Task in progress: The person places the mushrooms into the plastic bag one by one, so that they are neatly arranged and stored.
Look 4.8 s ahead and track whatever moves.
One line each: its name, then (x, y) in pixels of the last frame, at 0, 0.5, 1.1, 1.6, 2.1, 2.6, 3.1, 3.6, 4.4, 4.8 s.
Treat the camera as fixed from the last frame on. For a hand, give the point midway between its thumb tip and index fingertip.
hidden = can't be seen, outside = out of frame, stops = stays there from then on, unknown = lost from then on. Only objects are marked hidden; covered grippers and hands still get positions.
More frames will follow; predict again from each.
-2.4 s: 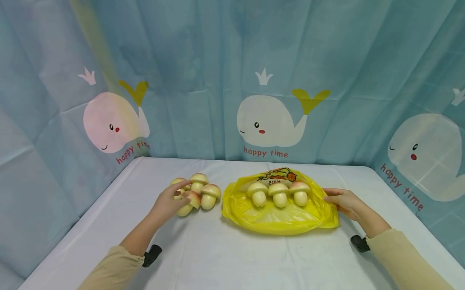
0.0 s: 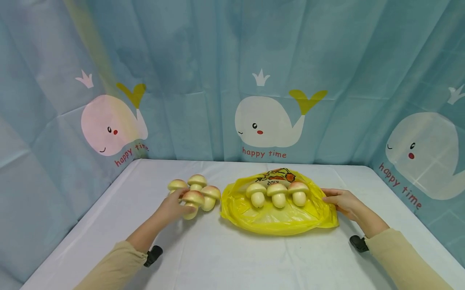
cream toy mushroom: (193, 204) (201, 201) (226, 197) (243, 197) (243, 205) stops
left hand: (186, 200) (196, 197) (223, 193) (240, 191) (240, 200) (240, 203) (239, 201) (234, 200) (182, 186) (172, 184)

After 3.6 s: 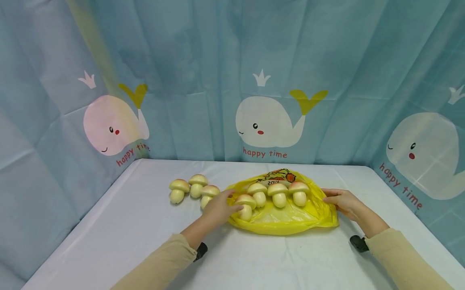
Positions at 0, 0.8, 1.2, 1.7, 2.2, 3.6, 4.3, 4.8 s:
cream toy mushroom: (179, 190) (179, 190) (179, 190) (179, 190) (179, 190) (173, 194) (180, 197) (192, 198)
left hand: (234, 200) (183, 186) (173, 184) (172, 184) (174, 184) (167, 188) (175, 191) (187, 193)

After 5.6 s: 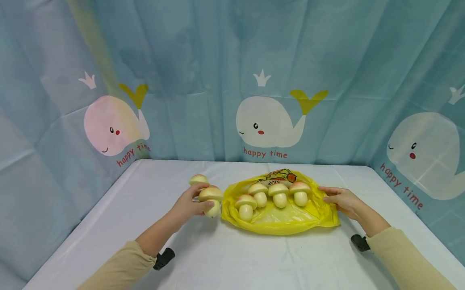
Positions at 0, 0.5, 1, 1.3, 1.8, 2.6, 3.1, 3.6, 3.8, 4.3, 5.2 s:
cream toy mushroom: (211, 201) (228, 202) (246, 201) (258, 204) (269, 208) (270, 214) stops
left hand: (206, 195) (224, 196) (242, 194) (255, 197) (267, 202) (267, 212) (269, 210) (268, 211) (262, 209) (232, 195) (201, 188)

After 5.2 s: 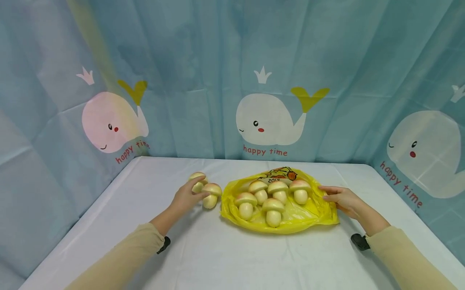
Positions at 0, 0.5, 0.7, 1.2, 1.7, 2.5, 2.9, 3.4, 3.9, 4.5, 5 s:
cream toy mushroom: (211, 195) (211, 195) (212, 197) (213, 198) (211, 196) (216, 194) (222, 195) (231, 193) (245, 195) (260, 197) (275, 199)
left hand: (201, 186) (204, 189) (207, 191) (207, 191) (205, 189) (210, 187) (216, 187) (225, 185) (238, 188) (253, 191) (270, 190)

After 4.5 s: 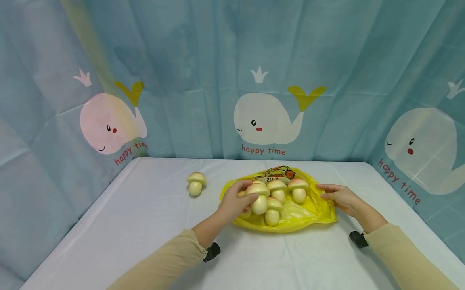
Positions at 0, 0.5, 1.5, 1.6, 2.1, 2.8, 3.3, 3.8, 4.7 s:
cream toy mushroom: (258, 197) (272, 198) (293, 200) (294, 200) (299, 201) (292, 207) stops
left hand: (251, 190) (268, 189) (289, 191) (290, 192) (295, 193) (289, 201) (286, 202) (268, 199) (224, 191)

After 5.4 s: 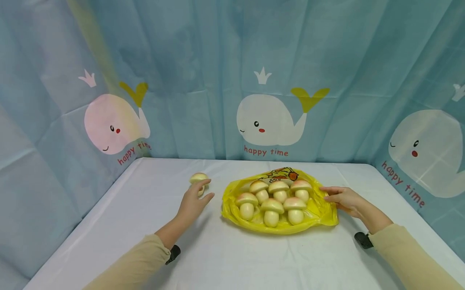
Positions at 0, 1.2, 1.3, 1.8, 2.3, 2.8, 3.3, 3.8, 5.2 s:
cream toy mushroom: (199, 182) (199, 182) (199, 182) (199, 182) (199, 184) (199, 186) (201, 187) (208, 184) (239, 190)
left hand: (207, 188) (188, 178) (188, 178) (190, 178) (193, 179) (193, 182) (195, 181) (202, 178) (234, 183)

